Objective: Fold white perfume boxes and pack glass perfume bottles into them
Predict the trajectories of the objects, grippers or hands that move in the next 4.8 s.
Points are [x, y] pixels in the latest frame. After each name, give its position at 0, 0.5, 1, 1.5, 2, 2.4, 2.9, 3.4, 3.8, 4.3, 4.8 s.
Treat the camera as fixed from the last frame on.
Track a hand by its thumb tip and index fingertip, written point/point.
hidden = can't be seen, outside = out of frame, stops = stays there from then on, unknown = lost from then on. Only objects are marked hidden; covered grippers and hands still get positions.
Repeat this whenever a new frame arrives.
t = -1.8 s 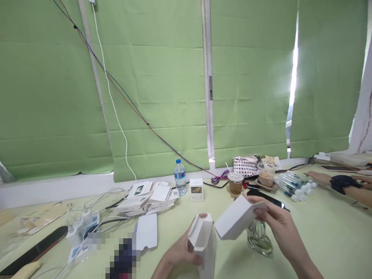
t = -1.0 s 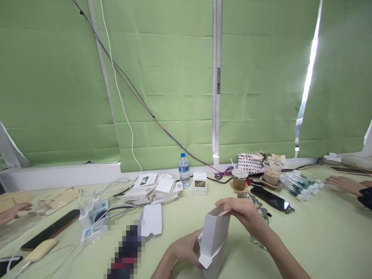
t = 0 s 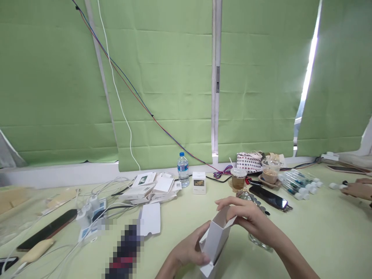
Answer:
white perfume box: [213, 264] [214, 261] [210, 249] [210, 246] [211, 247] [211, 253] [211, 254] [211, 247] [212, 245] [214, 246] [210, 237]
white cardboard insert: [218, 237] [218, 240] [214, 242] [213, 237] [213, 238] [212, 236] [211, 235] [210, 233] [211, 242] [213, 245] [211, 239]
glass perfume bottle: [259, 243] [259, 243] [259, 243] [260, 237] [247, 218] [211, 243] [206, 251] hidden hidden hidden hidden
left hand: [209, 264]/[219, 221] [211, 267]/[224, 228] [203, 247]/[217, 220] [204, 246]/[217, 225] [204, 245]/[218, 224] [203, 245]/[218, 229] [204, 246]/[217, 231] [202, 238]/[215, 222] [201, 238]/[218, 222] [205, 259]/[220, 227] [208, 247]/[216, 223]
right hand: [229, 215]/[227, 230] [226, 225]/[219, 240] [227, 245]/[216, 240] [263, 229]/[264, 211] [254, 221]/[253, 208] [226, 242]/[214, 233] [217, 240]/[214, 250] [216, 233]/[212, 220] [217, 227]/[218, 215] [220, 230]/[220, 222] [219, 225]/[213, 218]

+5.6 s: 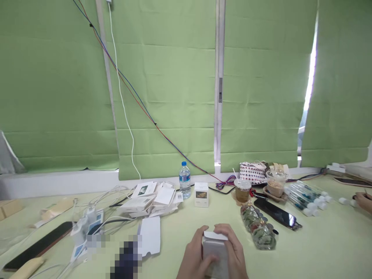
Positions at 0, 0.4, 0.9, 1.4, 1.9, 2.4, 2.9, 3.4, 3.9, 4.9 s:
white perfume box: [215, 254] [211, 242] [212, 239] [217, 240] [223, 234] [219, 226] [202, 202] [202, 195] [204, 197] [204, 197]
left hand: [213, 255]/[209, 230] [206, 244]/[200, 226] [202, 239]/[200, 224] [210, 255]/[211, 240] [209, 254]/[203, 221] [211, 241]/[209, 220] [197, 202]/[189, 193] [193, 190]/[198, 188] [194, 206]/[190, 201] [170, 204]/[178, 196]
right hand: [224, 236]/[215, 235] [220, 226]/[212, 224] [220, 230]/[209, 230] [225, 234]/[213, 227] [224, 231]/[220, 216] [224, 225]/[216, 216] [208, 213]/[206, 192] [206, 204]/[206, 185] [206, 212]/[198, 204] [212, 247]/[200, 228]

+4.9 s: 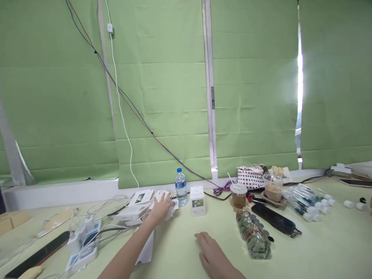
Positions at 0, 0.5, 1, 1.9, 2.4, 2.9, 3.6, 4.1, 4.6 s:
white perfume box with flower picture: hidden hidden [195, 238] [220, 236] [220, 236] [220, 236] [214, 229] [205, 229] [192, 243]
white cardboard insert: [161, 198] [165, 201] [179, 255] [190, 247] [190, 267] [191, 258] [172, 228] [164, 242] [164, 242]
left hand: [165, 213]/[174, 204] [173, 209]/[177, 202] [175, 227]/[179, 238] [183, 238]/[191, 232] [180, 233]/[191, 236] [176, 230]/[184, 232] [179, 237]/[163, 219] [190, 244]/[185, 226] [185, 238]/[179, 222]
right hand: [205, 258]/[194, 238] [206, 257]/[195, 237] [203, 238]/[201, 228] [200, 243]/[203, 223] [198, 247]/[191, 241] [200, 243]/[194, 241] [211, 234]/[217, 213] [208, 241]/[211, 214] [205, 238]/[206, 217]

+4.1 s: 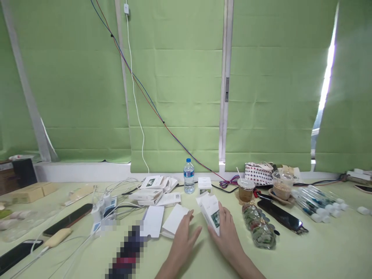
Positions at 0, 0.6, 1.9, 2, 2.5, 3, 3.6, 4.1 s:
white perfume box with flower picture: [212, 214] [201, 223] [212, 240] [212, 241] [213, 245] [214, 247] [212, 246] [212, 242]
left hand: [197, 225]/[193, 209] [194, 219]/[187, 205] [204, 232]/[204, 215] [205, 233]/[205, 215] [206, 235]/[206, 215] [206, 236]/[205, 216] [205, 231]/[202, 214] [204, 230]/[199, 213]
right hand: [214, 224]/[218, 201] [212, 221]/[214, 203] [233, 207]/[218, 201] [233, 206]/[216, 202] [220, 211]/[211, 212] [218, 212]/[210, 215] [217, 214]/[208, 217] [213, 219]/[213, 217]

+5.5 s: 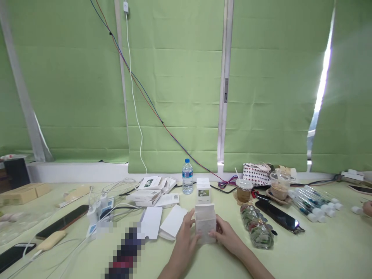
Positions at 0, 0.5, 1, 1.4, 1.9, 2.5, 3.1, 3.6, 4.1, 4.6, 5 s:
white perfume box with flower picture: [205, 224] [205, 224] [205, 221] [205, 221] [209, 218] [210, 217] [210, 216] [211, 214] [215, 210] stops
white cardboard insert: [173, 222] [173, 222] [173, 222] [173, 222] [173, 222] [177, 218] [185, 220] [184, 219] [183, 212] [194, 217] [203, 221]
left hand: [199, 233]/[195, 210] [197, 230]/[196, 208] [198, 232]/[197, 209] [199, 228]/[194, 206] [202, 227]/[197, 203] [173, 219]/[175, 203] [186, 230]/[179, 207] [184, 227]/[179, 207] [183, 218]/[173, 199] [190, 222]/[180, 201] [193, 226]/[185, 201]
right hand: [209, 232]/[208, 224] [211, 225]/[206, 208] [208, 229]/[214, 207] [210, 230]/[215, 208] [217, 221]/[213, 204] [219, 216]/[218, 200] [217, 217]/[218, 201] [218, 220]/[226, 200] [224, 216]/[228, 202] [206, 228]/[198, 224] [207, 229]/[204, 213]

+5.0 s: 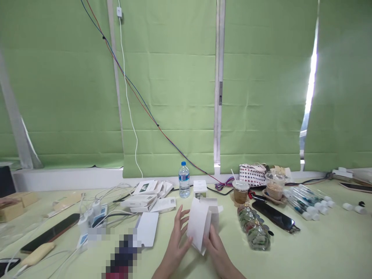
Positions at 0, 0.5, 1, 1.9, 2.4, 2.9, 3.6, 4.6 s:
white perfume box with flower picture: [213, 215] [213, 215] [213, 215] [213, 215] [213, 215] [212, 225] [213, 226] [204, 224]
white cardboard insert: [200, 225] [195, 230] [195, 242] [201, 232] [199, 252] [210, 213] [216, 212] [207, 215]
left hand: [190, 231]/[182, 206] [188, 225]/[188, 208] [191, 240]/[191, 227] [185, 221]/[184, 214] [189, 224]/[187, 217] [206, 223]/[198, 205] [207, 236]/[204, 213] [199, 230]/[199, 214]
right hand: [204, 233]/[200, 217] [206, 234]/[205, 211] [203, 237]/[197, 226] [212, 221]/[210, 226] [207, 234]/[204, 240] [227, 208]/[220, 210] [230, 207]/[222, 206] [218, 219]/[209, 214]

